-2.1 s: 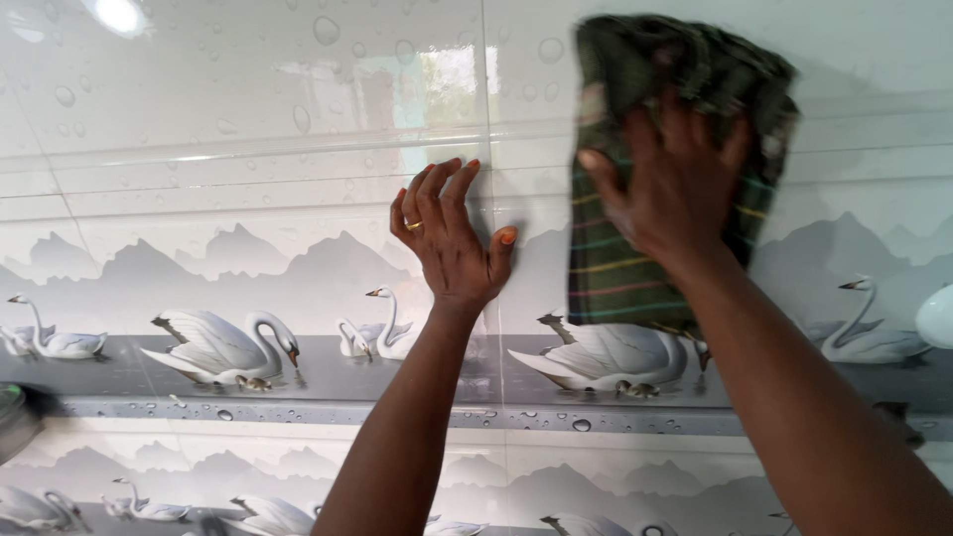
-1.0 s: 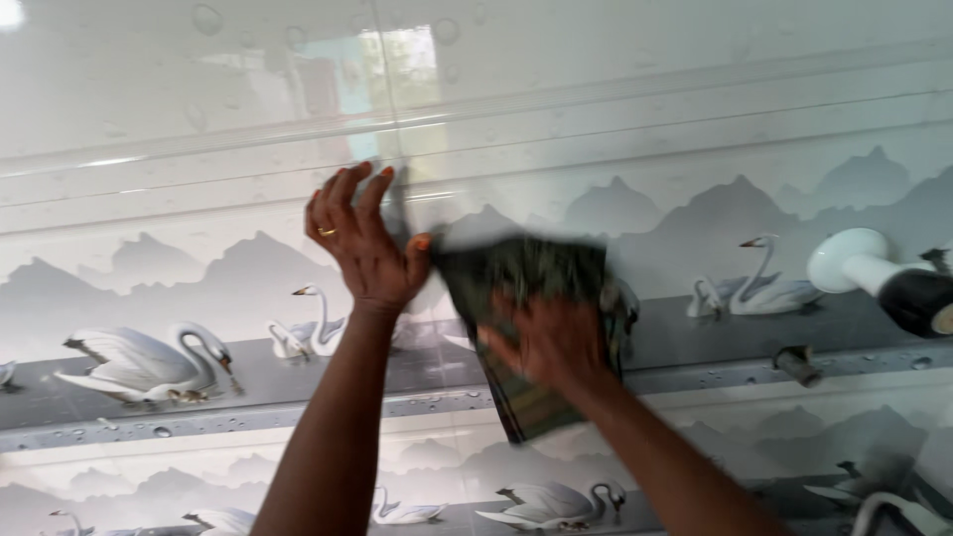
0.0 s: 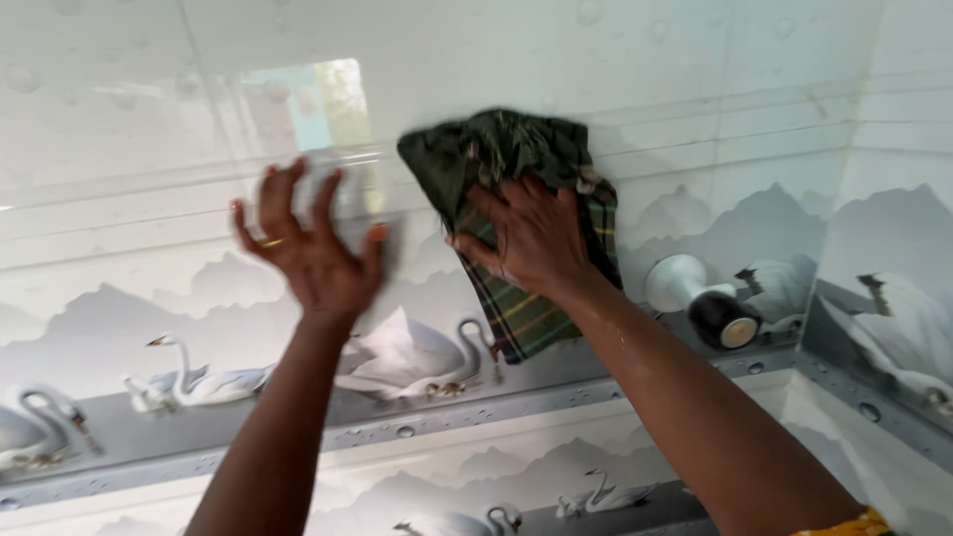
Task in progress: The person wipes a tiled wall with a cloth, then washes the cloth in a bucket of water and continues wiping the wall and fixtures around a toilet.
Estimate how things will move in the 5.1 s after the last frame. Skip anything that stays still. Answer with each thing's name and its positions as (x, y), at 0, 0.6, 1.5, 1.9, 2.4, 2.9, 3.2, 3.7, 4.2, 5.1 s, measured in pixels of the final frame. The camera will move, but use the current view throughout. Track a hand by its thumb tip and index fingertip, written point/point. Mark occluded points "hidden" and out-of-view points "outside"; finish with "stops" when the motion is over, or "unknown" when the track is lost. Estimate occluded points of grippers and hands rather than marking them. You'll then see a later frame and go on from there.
dark green plaid cloth: (521, 216) (784, 61) outside outside (820, 79) (767, 295) (795, 178) (751, 121) (779, 142) (793, 251)
left hand: (380, 215)/(335, 171) (688, 141)/(679, 68) (768, 15)/outside (755, 65)/outside (781, 125)/(755, 61) (769, 200)/(745, 252) (782, 213)/(751, 260) (779, 209)/(749, 266) (780, 215)/(746, 269) (768, 206)/(744, 262)
right hand: (455, 241)/(478, 187) outside outside unknown

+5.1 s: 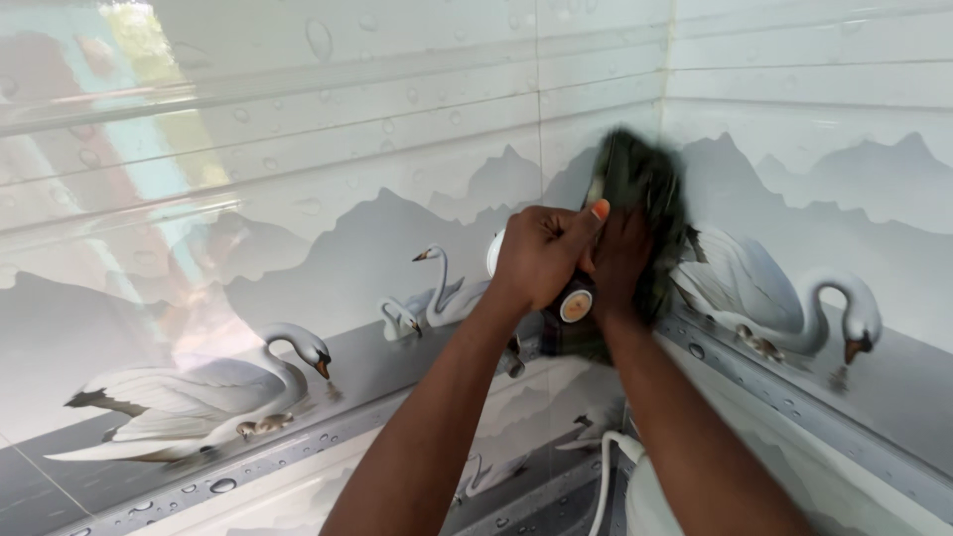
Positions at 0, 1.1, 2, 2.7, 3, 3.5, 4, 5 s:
dark green plaid cloth: (628, 238) (657, 138) (590, 153) (627, 318) (575, 374) (494, 301) (502, 369) (572, 372)
left hand: (602, 207)/(585, 264) (614, 214)/(597, 268) (535, 204)/(528, 168) (494, 266)/(486, 226) (486, 271)/(465, 234) (378, 327)/(342, 290) (423, 338)/(399, 302) (426, 415)/(420, 389)
right hand: (577, 231)/(611, 210) (600, 136)/(621, 133) (532, 183)/(540, 158) (602, 330)/(602, 330) (560, 382)/(561, 382) (441, 255)/(500, 204) (446, 385)/(449, 343) (608, 235)/(612, 236)

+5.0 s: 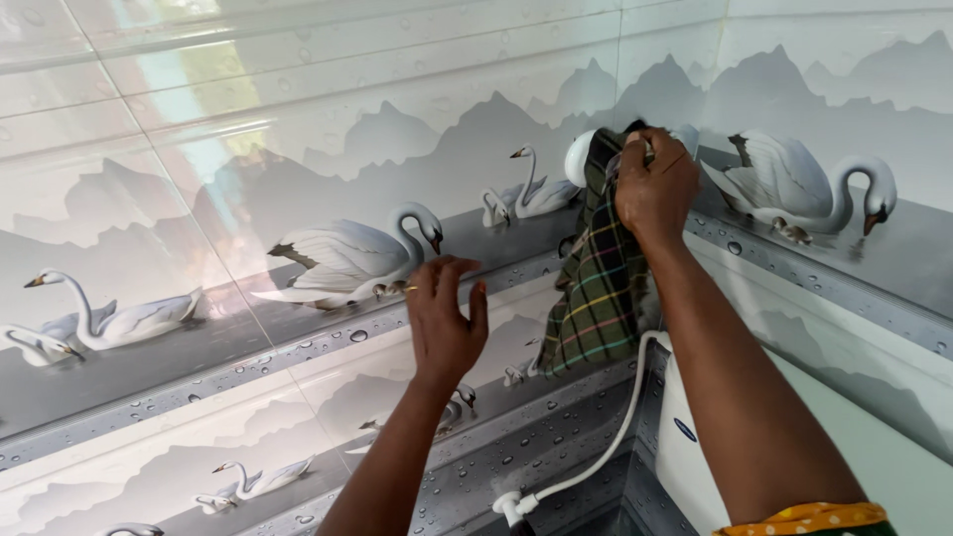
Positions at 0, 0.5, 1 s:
dark green plaid cloth: (599, 261) (615, 258) (574, 360)
left hand: (481, 287)/(476, 266) (614, 360)/(575, 270) (543, 377)/(543, 339)
right hand: (632, 138)/(636, 142) (662, 181)/(654, 196) (580, 304)/(589, 297)

